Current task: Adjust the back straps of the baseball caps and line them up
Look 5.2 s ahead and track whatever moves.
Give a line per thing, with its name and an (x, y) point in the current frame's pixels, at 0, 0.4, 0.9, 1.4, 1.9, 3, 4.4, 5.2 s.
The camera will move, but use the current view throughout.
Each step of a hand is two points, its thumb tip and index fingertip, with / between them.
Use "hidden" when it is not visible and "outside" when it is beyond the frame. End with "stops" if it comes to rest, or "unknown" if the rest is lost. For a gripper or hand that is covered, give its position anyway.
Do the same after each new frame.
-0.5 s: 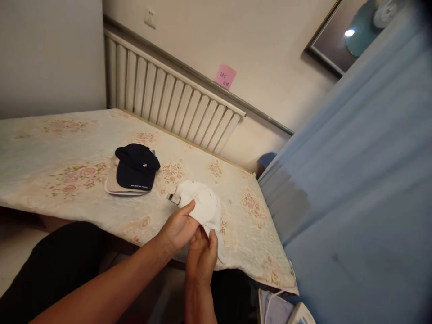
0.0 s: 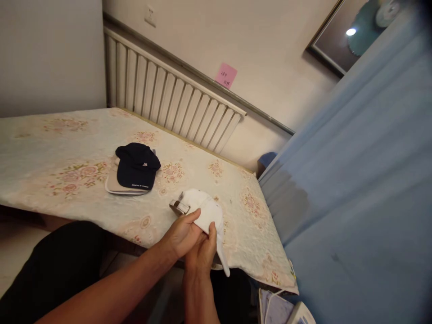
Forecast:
white baseball cap: (203, 214) (204, 212) (204, 215) (206, 216) (205, 211) (213, 217) (208, 212) (206, 233)
left hand: (203, 209)/(209, 203) (194, 201)/(200, 193) (193, 204)/(196, 195) (186, 202)/(195, 196) (190, 207)/(199, 202) (195, 208)/(205, 201) (190, 206)/(193, 193) unknown
right hand: (214, 222)/(210, 211) (218, 222)/(214, 208) (217, 221)/(215, 208) (219, 221)/(214, 208) (224, 222)/(220, 212) (211, 224)/(217, 205) (230, 225)/(233, 211) (235, 231)/(229, 218)

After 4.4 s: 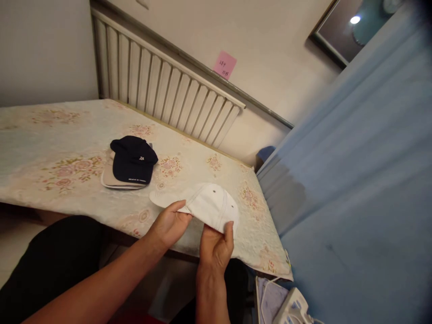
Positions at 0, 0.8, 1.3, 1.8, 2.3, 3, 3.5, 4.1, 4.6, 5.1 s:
white baseball cap: (206, 205) (204, 226) (204, 238) (204, 244) (208, 237) (223, 198) (224, 190) stops
right hand: (229, 218)/(231, 204) (233, 224)/(227, 211) unknown

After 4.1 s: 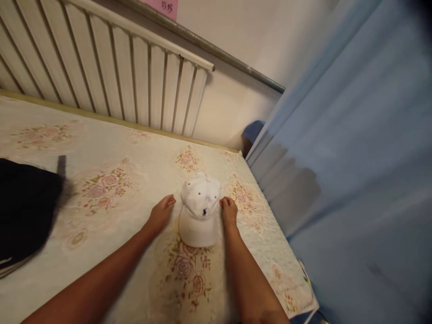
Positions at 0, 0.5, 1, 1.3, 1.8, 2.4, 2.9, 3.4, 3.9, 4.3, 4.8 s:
navy baseball cap: (26, 209) (26, 209) (26, 209) (26, 209) (22, 202) (30, 197) (65, 181) (125, 234) (132, 293) outside outside
left hand: (176, 204)/(175, 196) (154, 267)/(162, 249) outside/(86, 311) outside outside outside outside outside/(20, 298) outside outside unknown
right hand: (224, 199)/(222, 199) (226, 236)/(227, 230) (215, 268)/(213, 262) (209, 273)/(205, 266) (207, 273)/(203, 266) (208, 272)/(203, 264) (207, 273)/(202, 265) (184, 294)/(181, 287) outside outside outside

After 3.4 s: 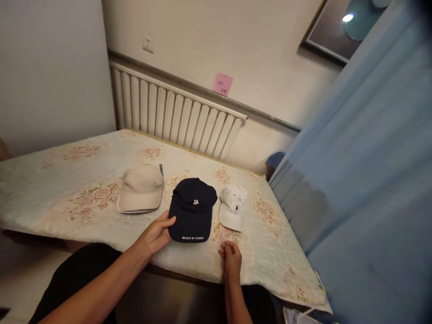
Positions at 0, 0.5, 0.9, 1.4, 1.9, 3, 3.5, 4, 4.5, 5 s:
navy baseball cap: (192, 209) (195, 242) (193, 256) (190, 269) (197, 267) (189, 261) (188, 244) (190, 260) (188, 264) (188, 269)
left hand: (179, 219)/(182, 206) (178, 238)/(185, 233) (177, 240)/(185, 237) (171, 240)/(182, 228) (166, 247)/(178, 235) (184, 225)/(181, 226) (192, 214)/(192, 209) (201, 226)/(203, 223) (198, 231)/(203, 227) (198, 236)/(198, 231)
right hand: (227, 243)/(224, 243) (216, 243)/(214, 232) (215, 257)/(216, 235) (240, 245)/(229, 238) (236, 253)/(236, 235) (220, 238)/(222, 231) (212, 210)/(209, 212) (202, 227)/(202, 225) (204, 227)/(208, 235) (201, 231)/(203, 236)

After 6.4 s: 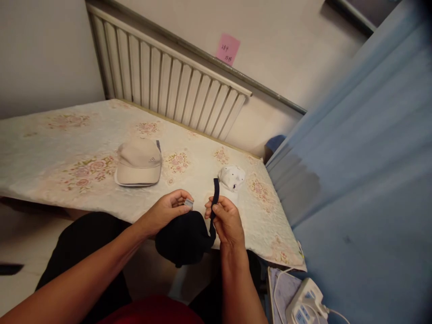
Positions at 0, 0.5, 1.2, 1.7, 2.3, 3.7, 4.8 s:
left hand: (192, 207)/(192, 202) (186, 202)/(187, 198) (183, 203)/(185, 198) (184, 204)/(186, 199) (186, 205)/(186, 200) (188, 197)/(190, 208) (185, 217)/(180, 220)
right hand: (212, 204)/(211, 200) (205, 205)/(201, 213) (202, 208)/(201, 216) (201, 208)/(200, 216) (196, 210)/(196, 218) (192, 213)/(192, 210) (199, 218)/(201, 212)

